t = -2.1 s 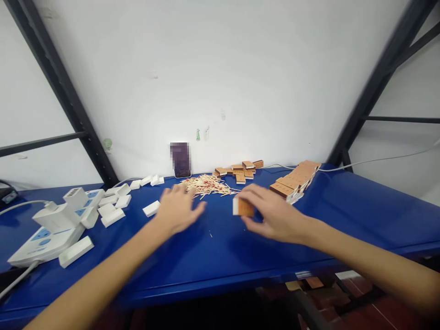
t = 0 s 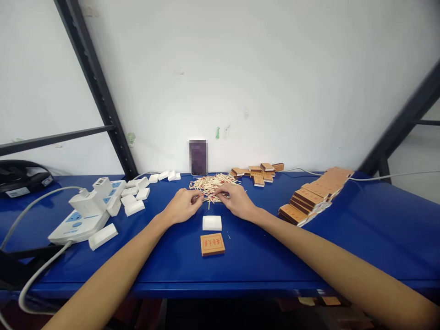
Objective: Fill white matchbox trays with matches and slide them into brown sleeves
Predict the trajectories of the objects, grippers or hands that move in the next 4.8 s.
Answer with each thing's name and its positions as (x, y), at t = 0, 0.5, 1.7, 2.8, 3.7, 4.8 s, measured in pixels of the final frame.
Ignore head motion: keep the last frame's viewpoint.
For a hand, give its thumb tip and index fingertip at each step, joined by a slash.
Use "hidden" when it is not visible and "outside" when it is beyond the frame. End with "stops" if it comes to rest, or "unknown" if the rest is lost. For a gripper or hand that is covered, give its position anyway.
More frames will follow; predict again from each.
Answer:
left hand: (203, 197)/(201, 206) (205, 194)/(210, 193) (207, 207)/(211, 206) (206, 208)/(210, 209) (203, 207)/(207, 209) (201, 204)/(206, 205)
right hand: (217, 194)/(213, 197) (215, 202)/(216, 200) (215, 207)/(213, 204) (222, 210)/(222, 210) (225, 212)/(227, 212) (219, 207)/(217, 209)

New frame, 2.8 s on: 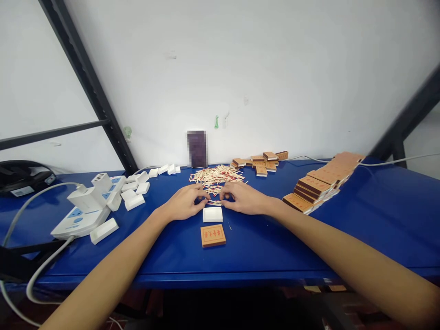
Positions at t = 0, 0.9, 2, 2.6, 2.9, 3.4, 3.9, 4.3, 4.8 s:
left hand: (206, 200)/(211, 201) (203, 199)/(207, 201) (201, 196)/(206, 197) (207, 196)/(206, 198) (204, 195)/(205, 197) (201, 195)/(201, 197) (202, 186)/(210, 184) (203, 185)/(206, 188) (207, 194)/(208, 194)
right hand: (223, 202)/(222, 202) (226, 203)/(228, 203) (219, 199)/(217, 201) (221, 192)/(215, 191) (220, 190)/(218, 192) (218, 194)/(217, 197) (221, 191)/(221, 194) (220, 194)/(219, 198) (217, 199)/(216, 202)

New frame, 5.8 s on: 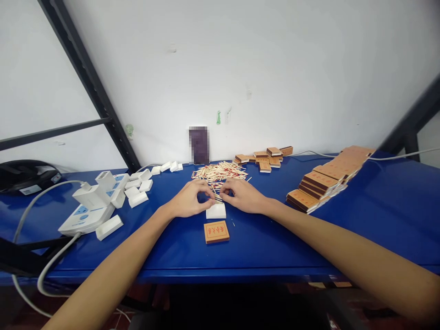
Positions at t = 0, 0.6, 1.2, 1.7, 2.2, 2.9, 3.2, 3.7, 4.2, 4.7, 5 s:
small bunch of matches: (217, 200) (214, 201) (215, 199) (215, 197) (214, 197) (214, 196) (214, 196) (214, 196) (213, 195) (215, 211) (215, 213)
left hand: (215, 201)/(215, 201) (208, 197)/(210, 197) (214, 200)/(213, 199) (215, 199)/(211, 199) (214, 199)/(209, 200) (214, 198)/(207, 200) (213, 197)/(207, 200) (211, 198)/(206, 201) (210, 198)/(205, 200) (216, 213)/(212, 216) (212, 212)/(214, 216)
right hand: (220, 194)/(222, 199) (214, 202)/(219, 199) (215, 203)/(218, 199) (219, 199)/(218, 199) (218, 198)/(220, 199) (217, 197)/(219, 198) (218, 198)/(219, 197) (217, 198)/(220, 199) (217, 197)/(218, 198) (222, 214)/(224, 218) (219, 215)/(224, 219)

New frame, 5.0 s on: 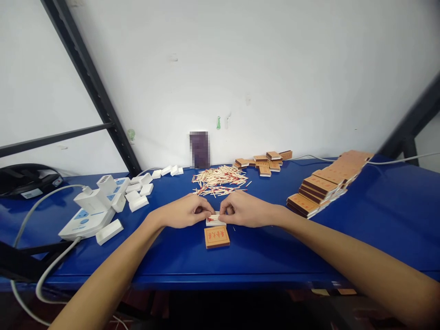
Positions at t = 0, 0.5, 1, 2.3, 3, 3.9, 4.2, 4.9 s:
left hand: (213, 216)/(215, 221) (212, 217)/(213, 218) (213, 222)/(213, 219) (209, 200)/(215, 200) (210, 200)/(217, 199) (205, 202)/(216, 202) (204, 203)/(214, 206) (202, 201)/(213, 200)
right hand: (220, 219)/(225, 224) (216, 221)/(221, 224) (219, 219)/(221, 223) (224, 197)/(218, 195) (226, 202)/(215, 201) (219, 201)/(216, 202) (223, 202)/(215, 204) (221, 202)/(211, 200)

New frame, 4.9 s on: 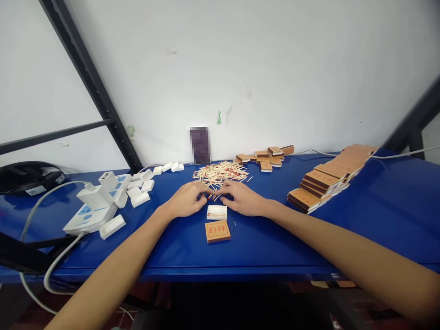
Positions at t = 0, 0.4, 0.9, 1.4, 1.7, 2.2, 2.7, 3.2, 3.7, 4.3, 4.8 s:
left hand: (203, 197)/(214, 196) (206, 199)/(218, 197) (210, 196)/(213, 197) (213, 194)/(211, 198) (213, 193)/(214, 196) (213, 195)/(213, 198) (211, 192)/(210, 194) (209, 188)/(207, 191) (211, 188)/(209, 194) (211, 192)/(209, 194) (215, 196)/(213, 196)
right hand: (222, 198)/(212, 196) (224, 195)/(214, 192) (224, 197)/(218, 198) (227, 197)/(221, 202) (226, 199)/(221, 201) (223, 201)/(219, 200) (222, 200)/(222, 198) (217, 197)/(215, 198) (218, 184)/(215, 185) (224, 188)/(220, 190) (234, 190)/(226, 192)

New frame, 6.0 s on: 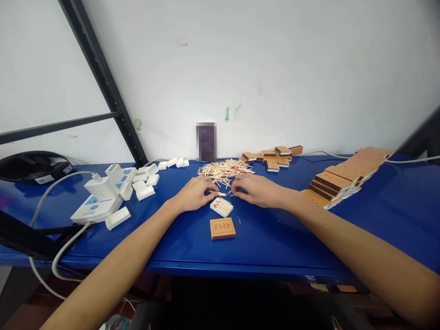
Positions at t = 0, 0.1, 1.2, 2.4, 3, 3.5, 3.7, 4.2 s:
left hand: (218, 194)/(220, 194) (218, 194)/(220, 195) (221, 190)/(228, 185) (219, 188)/(226, 181) (214, 187)/(221, 188) (219, 203)/(222, 202) (218, 195)/(221, 194) (224, 199)/(222, 199)
right hand: (239, 193)/(237, 195) (235, 191)/(233, 190) (231, 189)/(226, 190) (232, 194)/(233, 198) (242, 187)/(242, 192) (237, 192)/(235, 195) (241, 195)/(241, 197) (230, 198)/(231, 197)

